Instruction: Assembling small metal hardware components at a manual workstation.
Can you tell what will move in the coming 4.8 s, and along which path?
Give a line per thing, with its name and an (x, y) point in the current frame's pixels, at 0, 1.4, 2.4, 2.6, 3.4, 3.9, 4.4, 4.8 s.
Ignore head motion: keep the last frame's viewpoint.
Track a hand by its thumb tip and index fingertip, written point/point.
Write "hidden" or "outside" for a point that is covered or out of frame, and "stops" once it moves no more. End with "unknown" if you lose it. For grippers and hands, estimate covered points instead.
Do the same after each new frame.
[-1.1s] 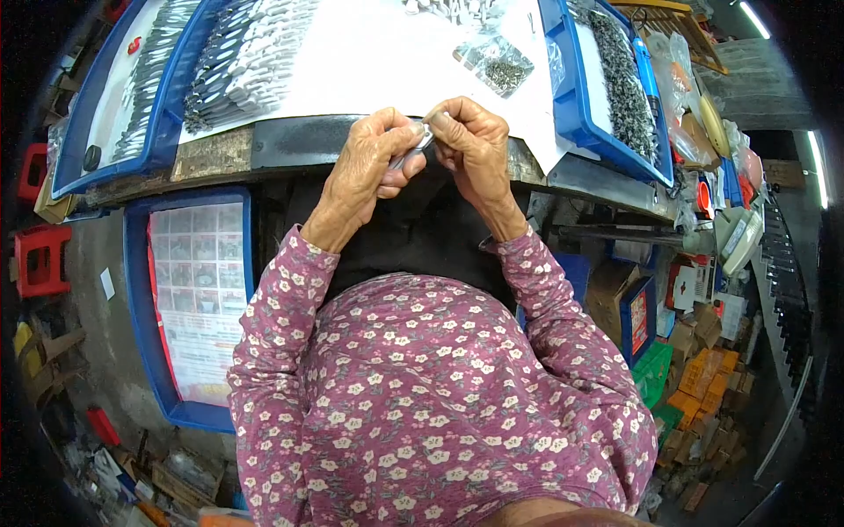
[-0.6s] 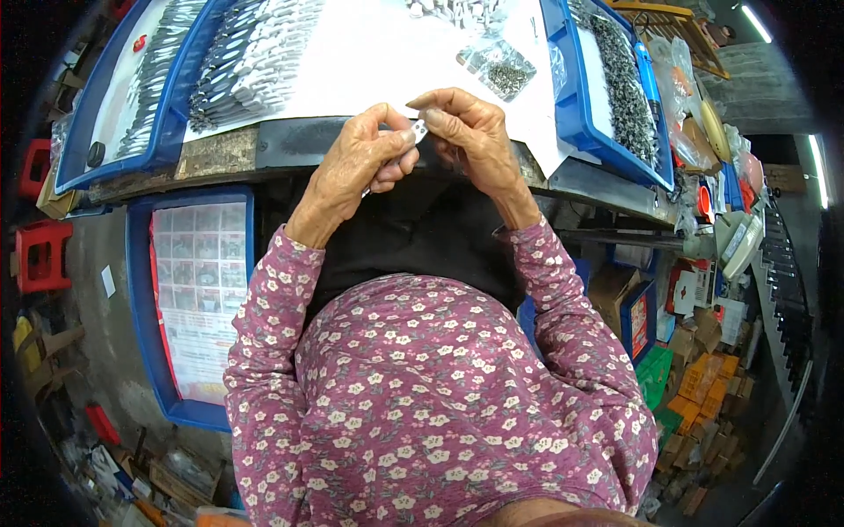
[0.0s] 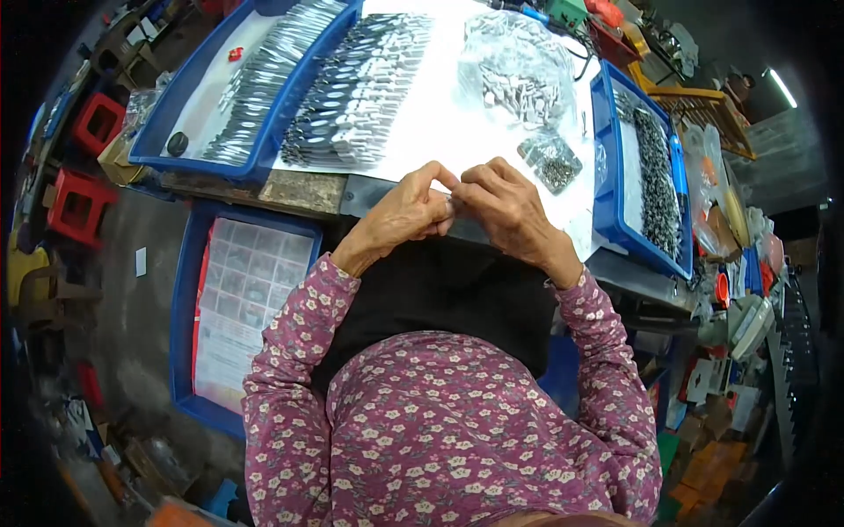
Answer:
metal tool assembly with white plastic end: (448, 203) (392, 26) hidden hidden hidden hidden hidden hidden
left hand: (456, 202)/(459, 195) (225, 113)/(226, 106) (226, 139)/(225, 134) (215, 137)/(215, 134) (195, 126)/(194, 128) (190, 131)/(188, 133) stops
right hand: (468, 206)/(457, 186) (407, 26)/(403, 23) (426, 107)/(426, 100) (477, 147)/(482, 140) (621, 131)/(618, 130) (612, 115)/(613, 102) (603, 113)/(603, 94) (602, 117)/(603, 99)

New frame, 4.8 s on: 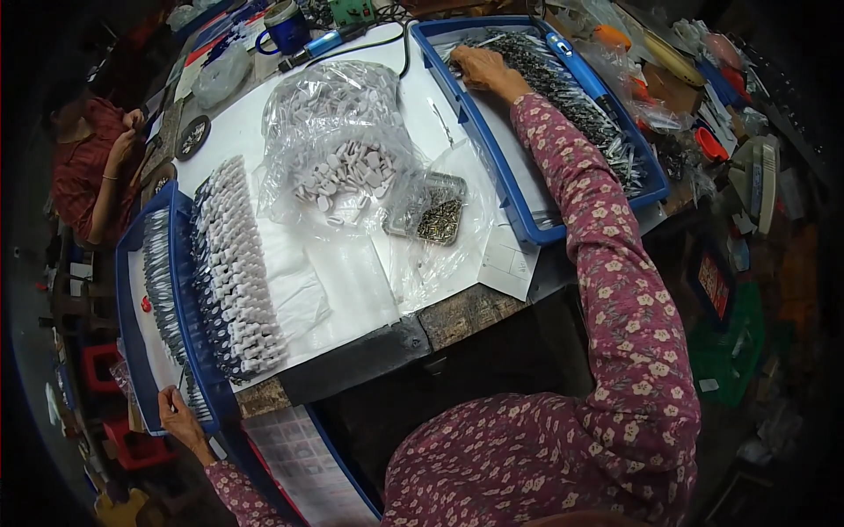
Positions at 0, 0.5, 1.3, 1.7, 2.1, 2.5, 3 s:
thin silver metal blade: (179, 382) (180, 384) (181, 381) (178, 375) (169, 370) (160, 377) (340, 380)
small bunch of slender metal parts: hidden hidden (466, 84) (486, 120) (504, 135) (517, 145) (517, 145)
left hand: (172, 390)/(173, 391) (174, 390)/(174, 390) (172, 387)/(173, 386) (170, 383)/(171, 384) (162, 387)/(159, 380) (157, 403)/(149, 395) (316, 398)/(310, 398)
right hand: (467, 76)/(454, 58) (462, 72)/(454, 65) (477, 83)/(460, 73) (489, 121)/(482, 111) (503, 131)/(501, 122) (507, 102)/(512, 97) (367, 285)/(390, 288)

